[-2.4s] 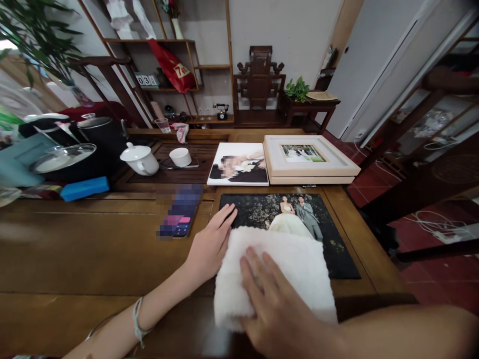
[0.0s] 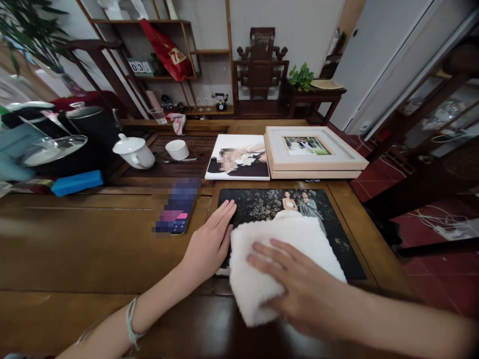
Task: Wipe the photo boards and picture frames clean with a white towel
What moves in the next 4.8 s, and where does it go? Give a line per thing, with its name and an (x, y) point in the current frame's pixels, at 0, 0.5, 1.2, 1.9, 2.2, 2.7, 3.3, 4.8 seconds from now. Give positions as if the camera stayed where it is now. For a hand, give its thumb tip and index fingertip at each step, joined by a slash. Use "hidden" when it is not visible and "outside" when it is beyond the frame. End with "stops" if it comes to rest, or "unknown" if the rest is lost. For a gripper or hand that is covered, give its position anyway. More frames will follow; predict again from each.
white towel: (284, 261) (281, 247) (282, 241) (288, 237) (288, 248) (307, 243) (331, 214) (313, 237)
right hand: (270, 300)/(260, 293) (263, 285)/(254, 278) (269, 277)/(258, 272) (279, 272)/(261, 265) (286, 282)/(270, 278) (292, 271)/(280, 268) (311, 228)/(299, 220) (294, 266)/(277, 254)

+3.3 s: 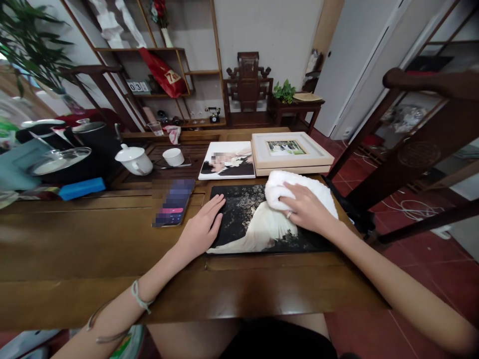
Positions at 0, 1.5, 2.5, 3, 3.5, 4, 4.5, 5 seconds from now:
white towel: (301, 197) (286, 216) (270, 207) (283, 192) (262, 220) (255, 250) (242, 194) (271, 193)
right hand: (286, 211)/(277, 206) (272, 241)/(258, 233) (265, 233)/(250, 229) (279, 206)/(273, 208) (257, 246)/(241, 240) (225, 279)/(225, 270) (222, 193)/(217, 189) (257, 199)/(253, 198)

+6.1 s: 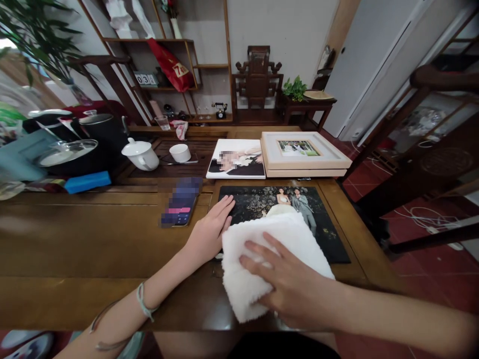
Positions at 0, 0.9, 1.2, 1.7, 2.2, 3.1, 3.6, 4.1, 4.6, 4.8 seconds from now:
white towel: (274, 261) (277, 228) (298, 193) (294, 223) (297, 254) (281, 229) (307, 196) (277, 252) (291, 207) (273, 254)
right hand: (268, 300)/(253, 297) (280, 257)/(264, 254) (290, 209)/(282, 207) (292, 246)/(278, 243) (287, 283)/(277, 281) (282, 259)/(264, 256) (301, 211)/(296, 212) (286, 286)/(265, 286) (279, 233)/(265, 225) (262, 286)/(248, 279)

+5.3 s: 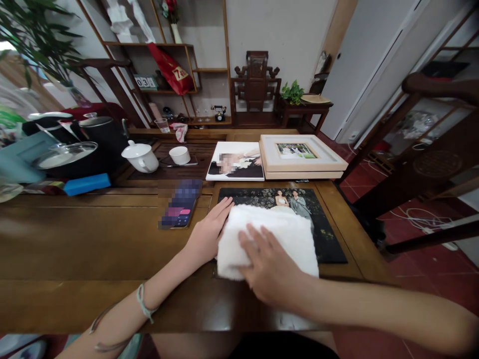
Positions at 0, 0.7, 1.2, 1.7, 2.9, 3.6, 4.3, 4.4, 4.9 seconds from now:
white towel: (268, 241) (269, 216) (269, 205) (277, 201) (294, 197) (303, 200) (298, 208) (298, 197) (281, 250)
right hand: (244, 269)/(238, 261) (264, 238)/(252, 237) (247, 197)/(254, 203) (259, 196)/(258, 200) (294, 212)/(289, 214) (301, 213)/(293, 212) (301, 226)/(291, 225) (297, 211)/(288, 209) (281, 281)/(270, 279)

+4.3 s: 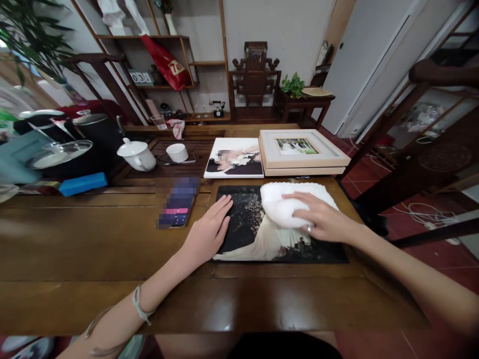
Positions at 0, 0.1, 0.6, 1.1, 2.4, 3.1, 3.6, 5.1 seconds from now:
white towel: (298, 205) (299, 194) (281, 250) (274, 206) (277, 216) (292, 200) (267, 265) (273, 247)
right hand: (301, 224)/(291, 224) (297, 208)/(288, 207) (281, 281)/(270, 279) (265, 234)/(249, 230) (248, 210)/(245, 208) (268, 197)/(269, 198) (235, 295)/(233, 285) (276, 281)/(253, 281)

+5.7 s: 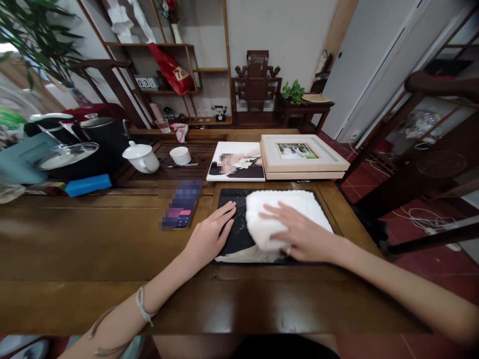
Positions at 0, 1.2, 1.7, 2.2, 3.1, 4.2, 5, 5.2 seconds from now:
white towel: (287, 219) (295, 204) (307, 268) (306, 200) (282, 234) (279, 208) (267, 252) (280, 244)
right hand: (284, 246)/(268, 243) (290, 227)/(277, 225) (313, 299)/(313, 308) (298, 215)/(290, 213) (285, 267)/(268, 265) (266, 232)/(253, 223) (235, 278)/(240, 270) (260, 264)/(252, 256)

